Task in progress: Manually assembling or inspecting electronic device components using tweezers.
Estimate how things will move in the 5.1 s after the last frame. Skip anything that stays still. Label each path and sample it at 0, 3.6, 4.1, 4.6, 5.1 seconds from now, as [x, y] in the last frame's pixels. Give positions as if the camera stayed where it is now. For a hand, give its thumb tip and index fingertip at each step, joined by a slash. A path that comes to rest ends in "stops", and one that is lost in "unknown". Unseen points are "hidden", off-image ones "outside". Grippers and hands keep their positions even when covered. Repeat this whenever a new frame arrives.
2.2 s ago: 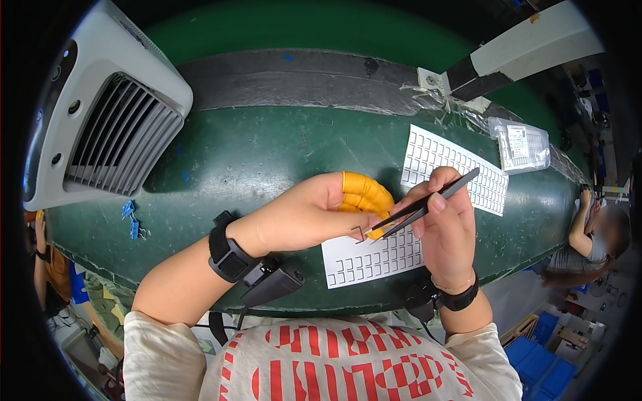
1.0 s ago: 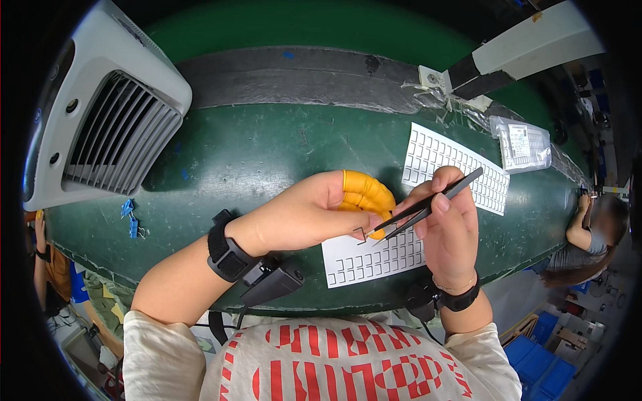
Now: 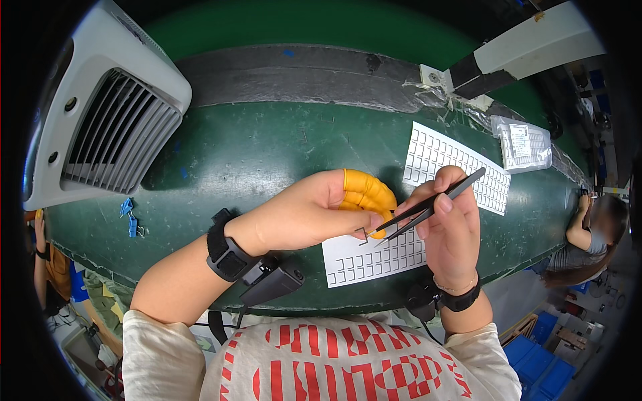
black tweezers: [428, 204] [429, 206] [429, 206] [429, 207] [442, 216]
small black U-shaped adhesive strip: [363, 235] [363, 243] [363, 242] [364, 244] [372, 261]
right hand: [440, 196]/[441, 186] [438, 199]/[439, 189] [439, 199]/[440, 189] [439, 200]/[440, 190] [453, 212]/[450, 197]

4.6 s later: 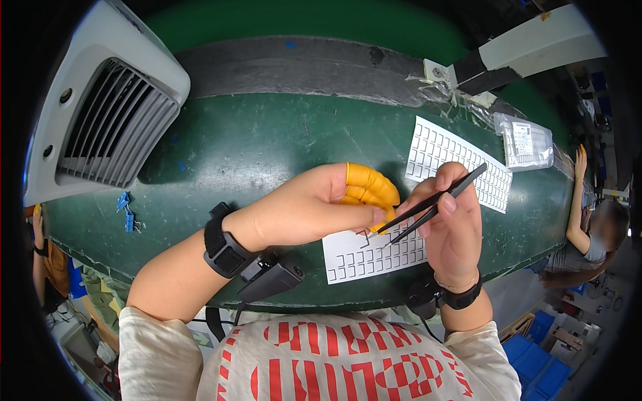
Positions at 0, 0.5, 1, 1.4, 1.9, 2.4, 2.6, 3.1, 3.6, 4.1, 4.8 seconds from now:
black tweezers: [432, 203] [445, 212] [462, 219] [464, 221] [457, 219] [489, 247] [494, 243] [407, 216] [400, 230] [392, 232] [389, 232]
black plastic device housing: hidden hidden hidden hidden outside [399, 108] [349, 203] [318, 205] [329, 211] stops
small black U-shaped adhesive strip: [365, 239] [373, 257] [389, 271] [398, 288] [389, 285] hidden hidden hidden [310, 240] stops
right hand: [442, 196]/[444, 185] [457, 208]/[453, 193] [468, 215]/[469, 199] [467, 223]/[465, 205] [460, 222]/[458, 204] [512, 251]/[500, 220] [523, 248]/[512, 211] [425, 206]/[445, 186] [412, 211]/[442, 198] [407, 217]/[438, 205] [406, 218]/[435, 205]

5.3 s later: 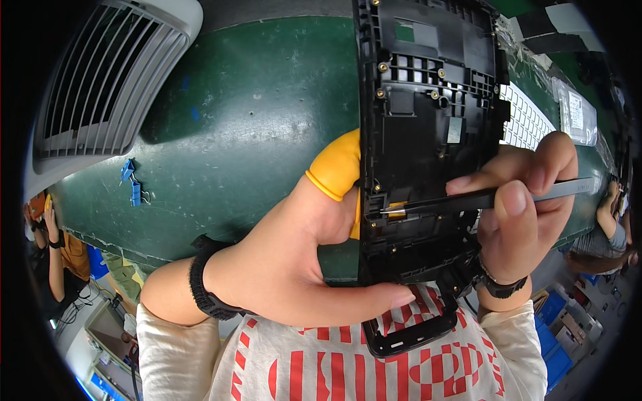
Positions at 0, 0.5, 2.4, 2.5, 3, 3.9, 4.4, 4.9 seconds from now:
black tweezers: [485, 199] [479, 195] [579, 175] [581, 175] [535, 107] [466, 224] [460, 221] [469, 222]
black plastic device housing: [425, 172] [413, 169] outside stops
small black U-shaped adhesive strip: [376, 205] [361, 193] hidden hidden hidden hidden hidden hidden
left hand: [387, 300]/[403, 116] [375, 215]/[394, 119] outside/[389, 1] [353, 32]/[421, 77] [281, 77]/[364, 144] [308, 68]/[410, 158] [296, 93]/[403, 163] [316, 87]/[398, 154]
right hand: [517, 186]/[534, 174] [502, 190]/[527, 171] [586, 196]/[592, 172] [594, 198]/[596, 174] [568, 134]/[556, 99] [445, 226]/[473, 214] [451, 220]/[479, 206] [478, 221]/[498, 204]

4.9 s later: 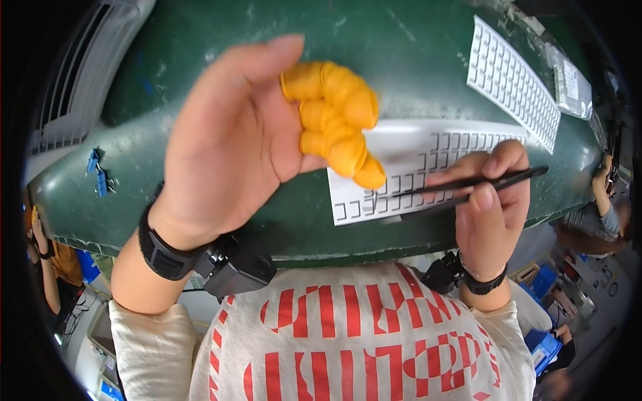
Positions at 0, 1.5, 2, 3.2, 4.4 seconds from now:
black tweezers: [463, 189] [520, 63] [583, 123] [517, 122] [518, 146]
black plastic device housing: hidden hidden hidden [439, 110] [454, 130]
small black U-shaped adhesive strip: [369, 202] hidden hidden [401, 161] [402, 166]
right hand: [474, 187]/[495, 169] [532, 57]/[524, 59] [597, 111]/[586, 102] [547, 105]/[530, 88] [534, 138]/[545, 119]

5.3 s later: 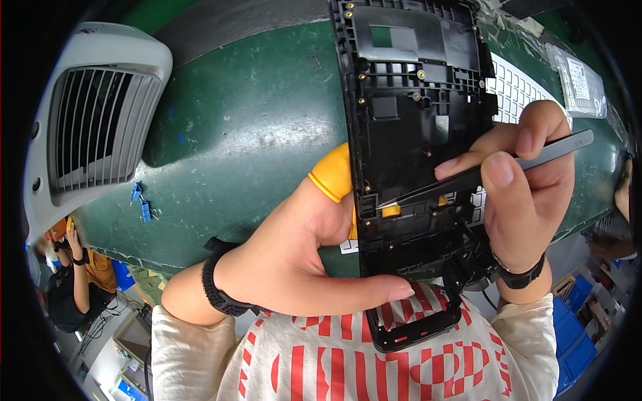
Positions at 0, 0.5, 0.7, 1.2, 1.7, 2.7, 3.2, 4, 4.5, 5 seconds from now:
black tweezers: [481, 174] [482, 170] [498, 153] [546, 163] [557, 157] [456, 218] [480, 230] [566, 123] [563, 128] [612, 194]
black plastic device housing: [416, 170] [412, 169] [415, 177] [438, 119] hidden hidden hidden hidden hidden hidden
black plastic device housing: hidden hidden hidden hidden hidden hidden hidden outside outside [353, 6]
small black U-shaped adhesive strip: hidden hidden hidden hidden hidden [357, 237] [412, 210] [552, 126] [540, 146] [506, 178]
left hand: [388, 298]/[406, 134] [376, 213]/[391, 137] [377, 206]/[396, 133] [380, 150]/[376, 70] outside [295, 95]/[388, 148] [299, 88]/[390, 147] outside outside [187, 98]/outside
right hand: [496, 160]/[521, 137] [485, 163]/[512, 141] [517, 152]/[534, 129] [552, 167]/[567, 145] [559, 161]/[573, 142] [440, 221]/[471, 204] [488, 229]/[511, 202] [573, 119]/[571, 113] [569, 125]/[570, 113] unknown

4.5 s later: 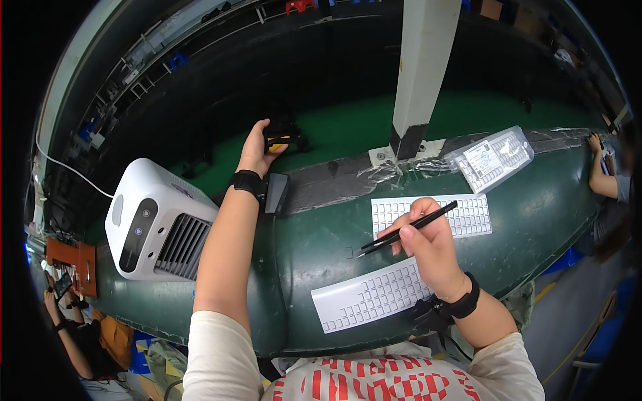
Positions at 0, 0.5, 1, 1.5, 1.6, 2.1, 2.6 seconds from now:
black tweezers: [406, 230] [445, 242] [369, 261] [364, 274] [363, 275] [362, 277] hidden
black plastic device housing: [283, 130] [295, 231] [331, 273] [344, 279] stops
small black U-shaped adhesive strip: [350, 253] [331, 265] [311, 278] [292, 290] [293, 290] [292, 290] hidden
left hand: [268, 118]/[278, 125] [263, 255]/[297, 216] [319, 308]/[317, 260] [328, 333]/[322, 261] stops
right hand: [405, 227]/[415, 217] [465, 228]/[457, 216] [370, 249]/[379, 236] [362, 268]/[378, 249] stops

